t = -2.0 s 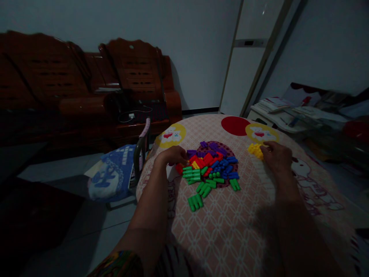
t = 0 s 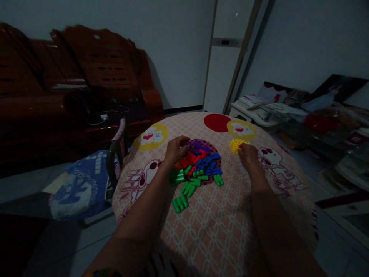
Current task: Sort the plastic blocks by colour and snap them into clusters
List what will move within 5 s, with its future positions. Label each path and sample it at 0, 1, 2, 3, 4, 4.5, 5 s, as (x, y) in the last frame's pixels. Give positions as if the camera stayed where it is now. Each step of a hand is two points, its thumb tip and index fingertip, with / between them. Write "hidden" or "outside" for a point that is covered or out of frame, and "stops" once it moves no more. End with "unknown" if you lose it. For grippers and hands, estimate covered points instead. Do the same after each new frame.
yellow plastic block: hidden (179, 166) (205, 148) (245, 149) hidden hidden hidden
yellow plastic block: hidden hidden (180, 170) (180, 168) (198, 156) (223, 141) (254, 149)
left hand: (188, 146)/(190, 140) (182, 158)/(186, 156) (205, 148)/(200, 146) (179, 168)/(178, 165) (196, 157)/(194, 154) (193, 149)/(192, 148) (191, 147)/(190, 147)
right hand: (240, 149)/(239, 147) (223, 147)/(221, 148) (206, 150)/(204, 145) (245, 151)/(243, 149) (199, 160)/(195, 153) (225, 143)/(223, 140) (259, 150)/(254, 147)

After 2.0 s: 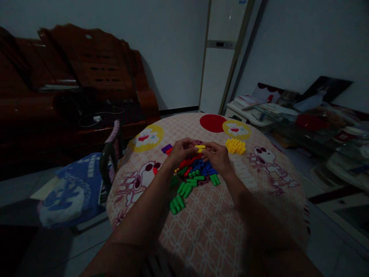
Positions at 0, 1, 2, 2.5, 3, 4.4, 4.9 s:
yellow plastic block: (200, 148) (239, 149) hidden hidden hidden hidden hidden
yellow plastic block: (176, 172) (176, 169) (193, 157) (218, 141) (248, 148) hidden hidden
left hand: (200, 149)/(196, 146) (175, 169)/(174, 166) (192, 158)/(190, 154) (189, 150)/(188, 149) (187, 148)/(186, 148) (179, 144)/(177, 143) (168, 150)/(166, 148)
right hand: (202, 151)/(200, 146) (240, 151)/(238, 149) (195, 161)/(190, 153) (220, 143)/(219, 140) (253, 149)/(249, 147) (251, 147)/(249, 142) (217, 150)/(212, 148)

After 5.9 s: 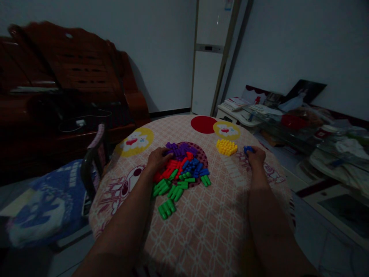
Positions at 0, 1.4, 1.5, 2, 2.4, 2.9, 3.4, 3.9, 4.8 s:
blue plastic block: hidden (195, 162) (195, 161) (207, 150) (229, 149) (255, 147) (252, 148) (252, 148) hidden
blue plastic block: hidden hidden hidden hidden hidden hidden (200, 167) (200, 167) (204, 158)
right hand: (248, 150)/(247, 147) (213, 148)/(209, 145) (200, 163)/(192, 160) (211, 151)/(210, 148) unknown

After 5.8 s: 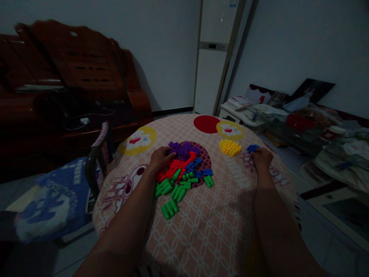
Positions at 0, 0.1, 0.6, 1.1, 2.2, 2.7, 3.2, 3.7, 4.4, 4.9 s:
blue plastic block: hidden hidden (191, 166) (194, 165) (256, 157) (261, 154) (259, 153) hidden hidden hidden
blue plastic block: hidden hidden hidden hidden (198, 160) (198, 160) (198, 160) (198, 160) (211, 157) (198, 158)
left hand: (174, 154)/(172, 150) (174, 154)/(172, 150) (174, 154)/(172, 150) (175, 154)/(173, 150) (174, 153)/(172, 151) (174, 153)/(172, 151) (174, 154)/(172, 150) (174, 154)/(172, 150) (174, 154)/(172, 150) (194, 158)/(194, 153)

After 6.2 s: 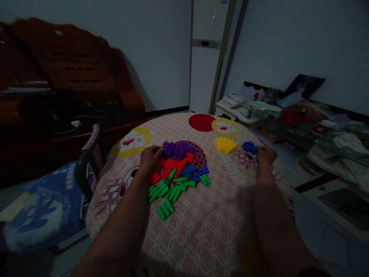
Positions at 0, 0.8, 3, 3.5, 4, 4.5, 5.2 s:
purple plastic block: hidden (176, 150) hidden hidden (261, 149) (197, 157) hidden
blue plastic block: (204, 171) (204, 171) (204, 171) (204, 171) (204, 171) (204, 171) (213, 175)
left hand: (162, 149)/(162, 150) (175, 149)/(174, 146) (161, 152)/(163, 150) stops
right hand: (257, 146)/(257, 148) (242, 134)/(239, 133) (268, 142)/(263, 144) unknown

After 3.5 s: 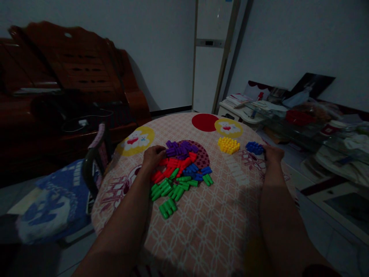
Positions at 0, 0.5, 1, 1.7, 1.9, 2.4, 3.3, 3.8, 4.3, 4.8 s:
purple plastic block: hidden (266, 150) (200, 157) hidden hidden hidden hidden hidden hidden hidden
blue plastic block: (206, 171) (206, 171) (206, 171) (216, 176) (225, 161) (255, 150) hidden hidden hidden hidden
blue plastic block: hidden (193, 168) (193, 168) (193, 168) (193, 168) (193, 168) (193, 167) (195, 164) (259, 142) (260, 148)

